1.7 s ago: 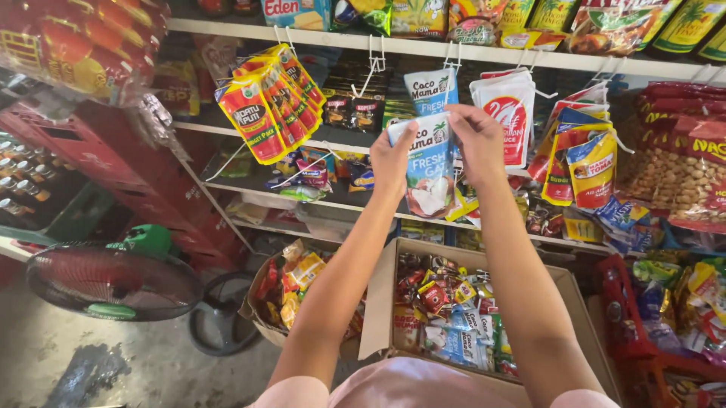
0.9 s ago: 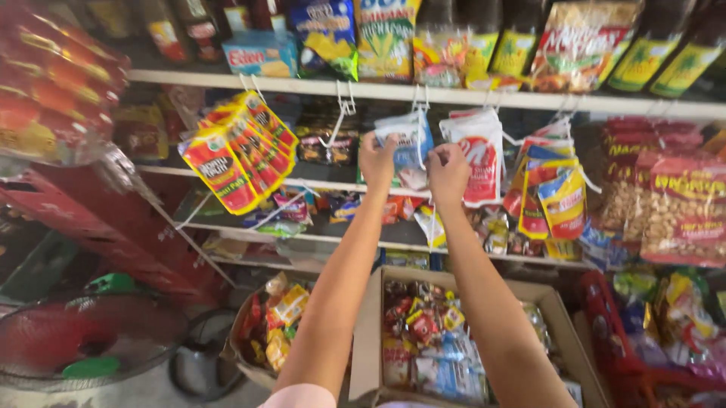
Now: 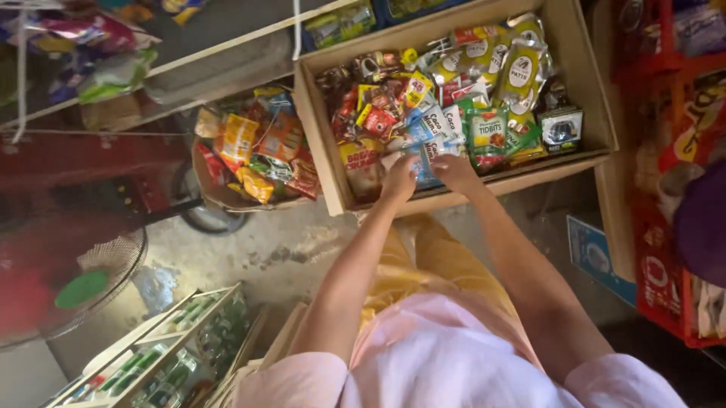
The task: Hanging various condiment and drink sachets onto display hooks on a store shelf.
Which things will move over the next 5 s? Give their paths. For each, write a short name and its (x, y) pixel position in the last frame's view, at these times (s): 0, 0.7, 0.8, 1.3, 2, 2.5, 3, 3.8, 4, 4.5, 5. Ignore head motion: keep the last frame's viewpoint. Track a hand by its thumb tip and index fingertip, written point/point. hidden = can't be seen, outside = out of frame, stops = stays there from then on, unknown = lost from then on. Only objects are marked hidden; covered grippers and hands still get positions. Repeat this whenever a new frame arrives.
blue Coco Mama coconut cream pouch: (427, 162) (415, 176) (414, 179) (351, 170) outside (5, 111) outside outside stops
left hand: (415, 168)/(417, 153) (404, 186)/(404, 174) (399, 187)/(397, 174) (368, 198)/(368, 165) (24, 211)/(33, 149) (20, 199)/(29, 129) (8, 6)/outside (242, 16)/(243, 9) (336, 79)/(337, 64) (418, 190)/(414, 179) (412, 201)/(399, 169)
right hand: (431, 168)/(435, 160) (424, 182)/(435, 169) (424, 179)/(432, 176) (390, 124)/(381, 120) outside outside outside (274, 22)/(265, 1) (347, 82)/(342, 70) (435, 184)/(435, 181) (443, 195)/(445, 187)

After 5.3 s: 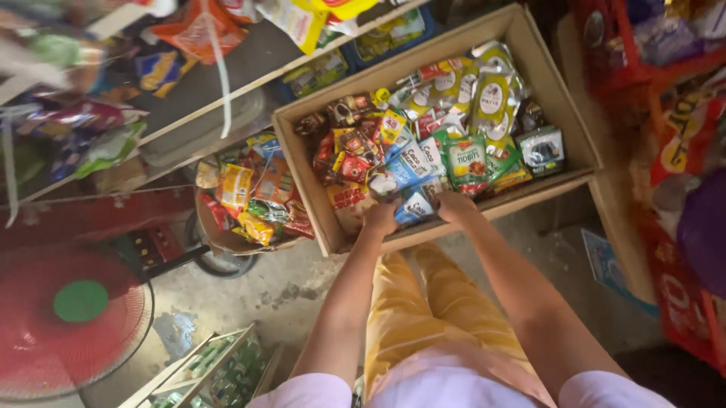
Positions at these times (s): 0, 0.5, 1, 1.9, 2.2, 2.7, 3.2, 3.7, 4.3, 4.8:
blue Coco Mama coconut cream pouch: (416, 206) (375, 204) (216, 217) outside outside outside outside outside outside outside
blue Coco Mama coconut cream pouch: hidden hidden (386, 210) (386, 210) (386, 210) (386, 210) (386, 210) (386, 210) (386, 210) (405, 211)
left hand: (399, 224)/(399, 207) (374, 228)/(363, 212) (176, 254)/(186, 222) outside outside outside outside outside (315, 190)/(317, 173) (402, 228)/(398, 217)
right hand: (437, 209)/(435, 209) (403, 190)/(404, 192) (145, 183)/(155, 188) outside outside outside outside outside (327, 186)/(322, 177) (429, 209)/(431, 211)

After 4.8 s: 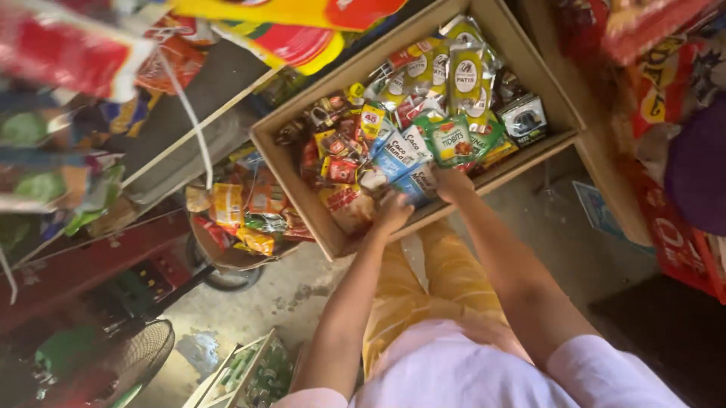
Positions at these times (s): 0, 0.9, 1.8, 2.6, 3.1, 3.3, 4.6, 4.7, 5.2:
blue Coco Mama coconut cream pouch: (415, 186) (394, 231) outside outside outside outside hidden hidden outside
blue Coco Mama coconut cream pouch: (388, 161) (388, 161) (388, 161) (388, 161) (388, 161) (388, 161) (402, 159) (399, 164) (381, 234)
left hand: (416, 203)/(411, 192) (398, 223)/(389, 207) (68, 328)/(76, 246) (58, 280)/(74, 220) (1, 172)/outside outside (388, 174)/(381, 150) (390, 181)/(379, 156) (374, 240)/(365, 236)
right hand: (439, 180)/(441, 181) (401, 228)/(400, 226) outside outside outside outside (416, 171)/(419, 166) (414, 181)/(416, 175) (398, 238)/(388, 231)

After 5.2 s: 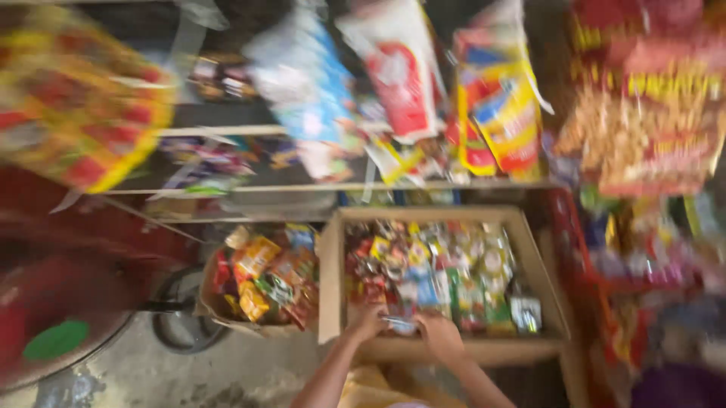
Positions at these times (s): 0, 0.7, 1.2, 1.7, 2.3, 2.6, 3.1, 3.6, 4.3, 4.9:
blue Coco Mama coconut cream pouch: (399, 323) (263, 186) (254, 170) (252, 129) (255, 97) (270, 92) (302, 124) stops
blue Coco Mama coconut cream pouch: (422, 283) (422, 283) (422, 283) (422, 283) (422, 283) (422, 283) (422, 283) (437, 292) (436, 317) (387, 259)
left hand: (395, 321)/(389, 315) (255, 143)/(261, 134) (239, 123)/(249, 118) (239, 83)/(247, 83) (250, 59)/(247, 66) (267, 115)/(263, 113) (400, 264)/(397, 260) (436, 291)/(443, 275) (435, 322)/(432, 312) (393, 268)/(379, 249)
right hand: (419, 326)/(413, 317) (272, 115)/(269, 112) (255, 104)/(254, 95) (265, 92)/(263, 86) (279, 101)/(267, 50) (295, 143)/(297, 107) (434, 286)/(441, 289) (453, 306)/(456, 304) (446, 327)/(448, 320) (415, 249)/(417, 247)

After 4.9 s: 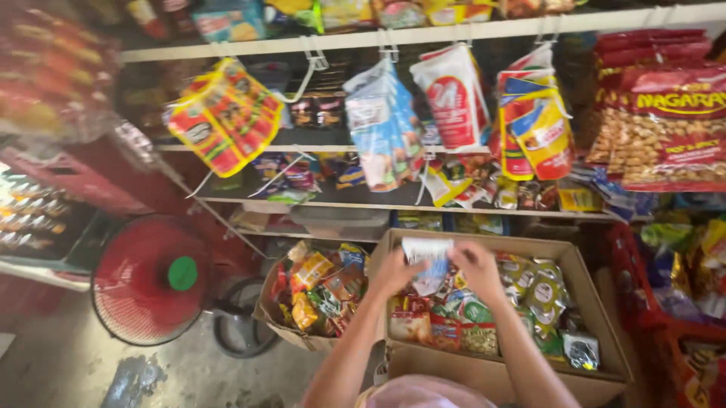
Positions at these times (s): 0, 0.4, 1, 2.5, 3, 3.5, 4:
blue Coco Mama coconut cream pouch: (427, 263) (366, 191) (341, 171) (346, 131) (361, 141) stops
left hand: (430, 266)/(421, 251) (359, 173)/(357, 163) (324, 147)/(326, 142) (337, 104)/(328, 106) (382, 201)/(387, 199) (458, 329)/(459, 327) (476, 341)/(472, 329)
right hand: (452, 255)/(454, 255) (386, 156)/(384, 148) (348, 127)/(344, 121) (366, 111)/(378, 104) (389, 198)/(402, 184) (456, 345)/(454, 336) (521, 321)/(521, 315)

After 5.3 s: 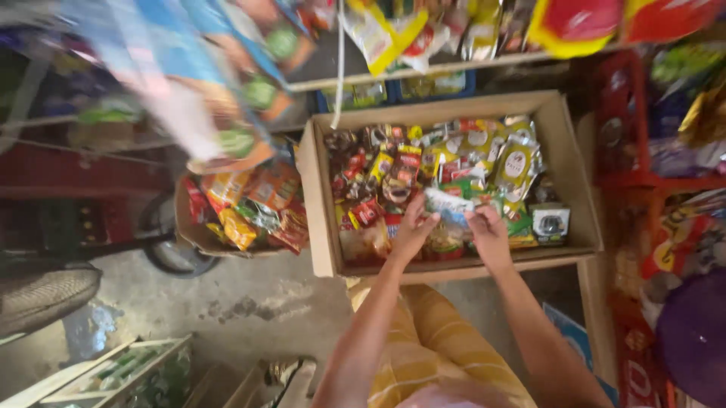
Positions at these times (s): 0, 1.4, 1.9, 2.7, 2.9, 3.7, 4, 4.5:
blue Coco Mama coconut cream pouch: (449, 211) (92, 146) (90, 72) (187, 62) (187, 62) (187, 62) (166, 21) outside
left hand: (435, 213)/(423, 195) outside outside (227, 138)/(232, 125) (282, 169)/(297, 161) (302, 194)/(288, 186) (174, 84)/(115, 55) unknown
right hand: (467, 213)/(471, 217) outside (10, 11)/outside (305, 170)/(305, 148) (365, 196)/(362, 184) (427, 216)/(423, 207) (270, 149)/(263, 95) outside

